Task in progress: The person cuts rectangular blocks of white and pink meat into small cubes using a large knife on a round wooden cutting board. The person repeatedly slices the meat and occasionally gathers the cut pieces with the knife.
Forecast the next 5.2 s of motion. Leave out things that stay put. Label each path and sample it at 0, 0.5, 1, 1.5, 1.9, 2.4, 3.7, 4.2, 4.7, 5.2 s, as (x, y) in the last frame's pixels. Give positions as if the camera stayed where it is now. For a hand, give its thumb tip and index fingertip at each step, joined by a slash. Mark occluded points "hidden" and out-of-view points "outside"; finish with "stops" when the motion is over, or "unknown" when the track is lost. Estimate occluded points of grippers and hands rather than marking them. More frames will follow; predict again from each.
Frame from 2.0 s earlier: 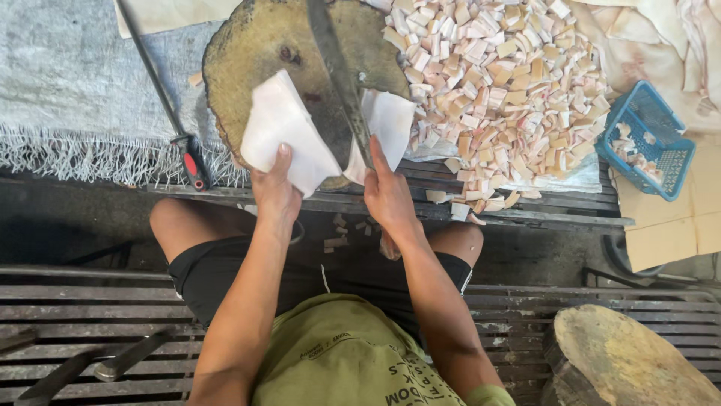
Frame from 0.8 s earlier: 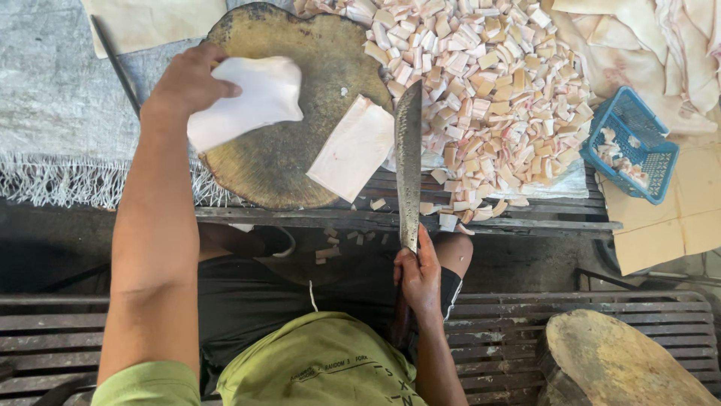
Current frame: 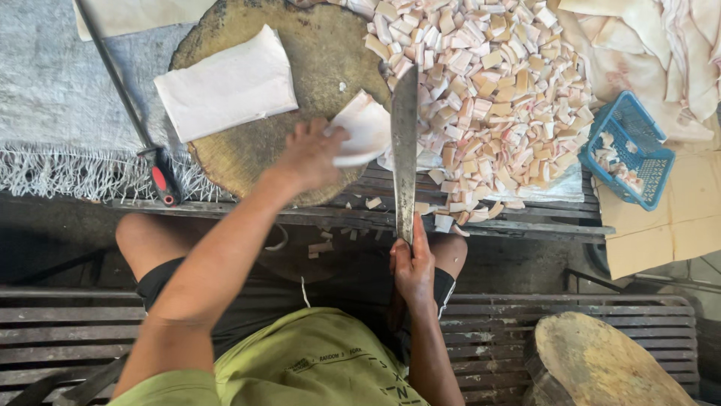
large knife: (404, 164) (365, 129) (526, 121) (353, 135) (351, 129) (353, 104) (345, 134) (342, 138) (355, 132) (344, 104)
smaller white meat slab: (362, 129) (316, 152) (314, 153) (316, 157) (316, 157) (323, 161) (317, 153) (318, 154) (328, 146) (336, 152)
left hand: (334, 180)/(343, 146) (261, 172)/(278, 155) (252, 171)/(275, 153) (265, 172)/(284, 155) (345, 150)/(323, 118) (327, 148)/(316, 135) (282, 170)/(285, 145) (281, 171)/(285, 149) (297, 156)/(302, 135) (333, 156)/(325, 128)
right hand: (401, 244)/(417, 213) (385, 229)/(397, 196) (451, 226)/(496, 213) (379, 228)/(388, 188) (378, 221)/(385, 181) (377, 192)/(383, 156) (376, 226)/(380, 188) (371, 229)/(377, 187) (384, 224)/(391, 185) (369, 183)/(374, 144)

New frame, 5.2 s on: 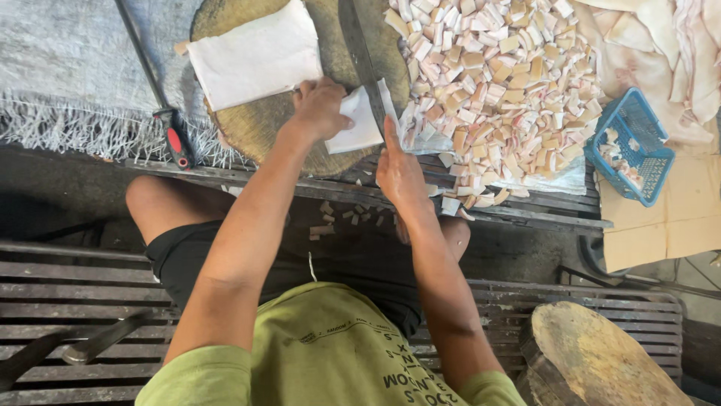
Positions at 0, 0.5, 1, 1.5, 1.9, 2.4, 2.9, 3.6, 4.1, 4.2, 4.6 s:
large knife: (367, 73) (379, 97) (380, 93) (607, 96) (407, 74) (417, 99) (434, 113) (453, 128) (461, 140) (461, 136) (471, 137)
smaller white meat slab: (356, 121) (346, 91) (356, 120) (355, 120) (360, 112) (352, 119) (347, 118) (368, 132) (364, 107) (354, 55) hidden
left hand: (351, 126)/(345, 98) (350, 73)/(338, 68) (330, 106)/(332, 92) (328, 107)/(328, 98) (332, 101)/(328, 91) (341, 110)/(328, 92) (286, 109)/(283, 96) (332, 142)/(399, 104) (342, 97)/(362, 96) (326, 70)/(344, 44) (400, 148)/(404, 140)
right hand: (386, 156)/(394, 115) (397, 175)/(405, 139) (394, 201)/(408, 162) (451, 206)/(496, 192) (419, 197)/(432, 160) (414, 205)/(438, 172) (402, 209)/(411, 191) (439, 209)/(459, 177) (442, 213)/(463, 185) (442, 212)/(462, 184) (447, 208)/(468, 180)

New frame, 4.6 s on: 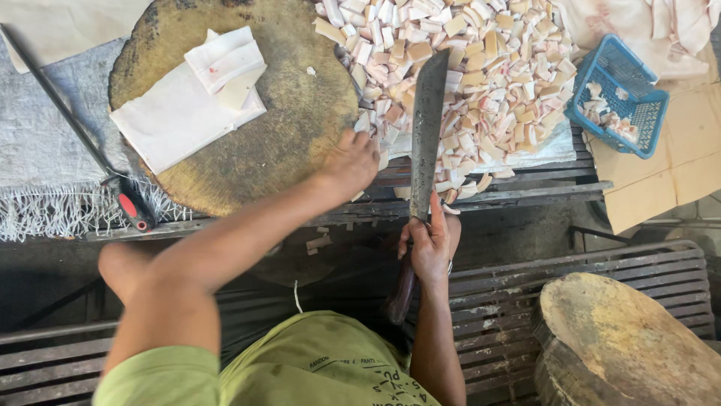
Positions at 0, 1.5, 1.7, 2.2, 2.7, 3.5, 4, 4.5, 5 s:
large knife: (426, 141) (434, 155) (428, 151) (417, 154) (418, 150) (408, 108) (396, 112) (408, 106) (422, 106)
white meat strip: hidden hidden (363, 162) (367, 148) (365, 151) (309, 167) (295, 176) (301, 170) (301, 167)
left hand: (357, 166)/(360, 155) (370, 137)/(372, 125) (351, 120)/(346, 110) (363, 179)/(380, 151) (348, 163)/(352, 146) (301, 189)/(300, 139) (284, 199)/(274, 165) (294, 188)/(287, 157) (301, 183)/(288, 159)
right hand: (416, 221)/(432, 186) (422, 227)/(442, 195) (417, 225)/(437, 193) (409, 226)/(424, 194) (410, 233)/(428, 196) (386, 237)/(405, 213) (383, 245)/(401, 216) (384, 244)/(404, 218) (390, 250)/(411, 224)

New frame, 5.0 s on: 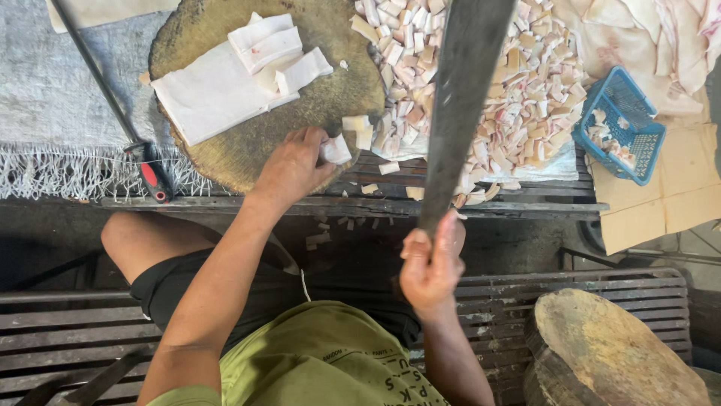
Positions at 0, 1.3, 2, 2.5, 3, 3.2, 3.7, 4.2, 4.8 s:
large knife: (463, 101) (411, 129) (364, 124) (358, 130) (368, 126) (418, 102) (366, 137) (414, 140) (414, 139)
white meat strip: (303, 71) (348, 135) (327, 154) (330, 155) (339, 150) (339, 150) (341, 145) hidden hidden
white meat strip: (260, 32) (260, 32) (260, 32) (260, 32) (260, 32) (260, 32) (274, 26) (277, 29) (272, 24)
pink-spotted meat strip: (273, 50) (273, 50) (273, 50) (273, 50) (273, 50) (273, 50) (273, 50) (288, 45) (281, 50)
left hand: (331, 167)/(322, 142) (331, 127)/(334, 121) (317, 156)/(307, 143) (315, 168)/(318, 149) (327, 162)/(323, 151) (327, 163)/(321, 150) (267, 61)/(267, 29) (283, 57)/(267, 18) (271, 44)/(267, 27)
right hand: (414, 238)/(441, 211) (412, 223)/(425, 189) (389, 232)/(395, 195) (389, 236)/(394, 200) (395, 233)/(404, 198) (409, 233)/(425, 206) (396, 240)/(406, 204) (420, 218)/(430, 189) (414, 227)/(426, 194)

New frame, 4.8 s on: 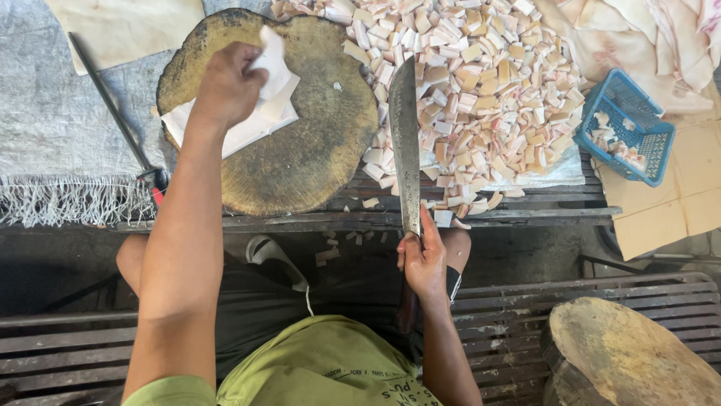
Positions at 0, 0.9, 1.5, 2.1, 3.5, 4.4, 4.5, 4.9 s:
large knife: (406, 152) (268, 185) (240, 200) (330, 174) (386, 122) (368, 143) (371, 150) (392, 152)
white meat strip: (268, 54) (262, 205) (250, 224) (285, 188) (334, 165) (329, 167) (329, 167) hidden
cream meat strip: (279, 97) (279, 97) (279, 97) (279, 97) (279, 97) (282, 86) (281, 88) (292, 88)
pink-spotted meat strip: (275, 77) (254, 176) stops
left hand: (263, 73)/(259, 57) (246, 209)/(242, 196) (237, 224)/(225, 219) (280, 211)/(284, 191) (324, 179)/(323, 160) (286, 132)/(276, 100) (277, 111)/(262, 74) (291, 104)/(283, 70)
right hand: (410, 238)/(421, 205) (329, 270)/(323, 232) (318, 284)/(307, 251) (364, 267)/(369, 233) (407, 236)/(416, 206) (393, 246)/(405, 212) (394, 254)/(406, 219) (408, 238)/(417, 206)

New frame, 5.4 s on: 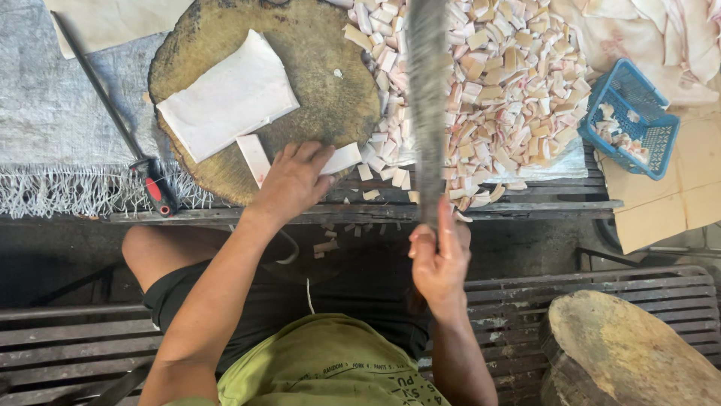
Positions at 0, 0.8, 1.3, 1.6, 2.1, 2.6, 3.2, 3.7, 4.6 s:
large knife: (428, 113) (346, 147) (344, 153) (363, 151) (417, 127) (366, 133) (417, 120) (353, 154) (432, 144)
larger white meat slab: (229, 98) (229, 98) (229, 98) (229, 98) (229, 98) (229, 98) (229, 98) (233, 94) (292, 76)
pink-spotted meat strip: (255, 159) (255, 159) (256, 154) (266, 160) (337, 160) (329, 163) (327, 166) (324, 165) hidden
left hand: (329, 178)/(329, 149) (330, 174)/(326, 149) (294, 177)/(262, 149) (269, 190)/(260, 162) (326, 180)/(327, 143) (313, 180)/(309, 163) (320, 184)/(309, 161) (232, 143)/(207, 123) (293, 65)/(267, 59)
right hand: (427, 231)/(444, 196) (381, 240)/(384, 200) (383, 240)/(389, 201) (395, 259)/(404, 223) (429, 227)/(441, 193) (395, 239)/(402, 203) (409, 243)/(426, 214) (388, 263)/(397, 227) (426, 238)/(442, 204)

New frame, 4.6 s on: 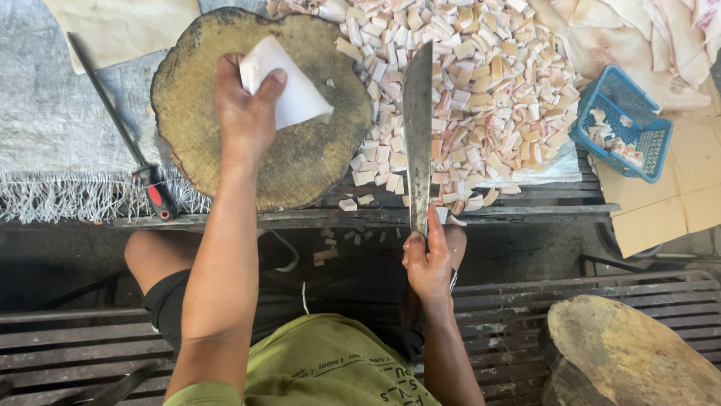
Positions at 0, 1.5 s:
large knife: (418, 147) (308, 144)
larger white meat slab: (284, 85) (257, 173)
left hand: (281, 73)/(257, 67) (237, 177)/(225, 163)
right hand: (415, 238)/(430, 204) (360, 224)/(354, 187)

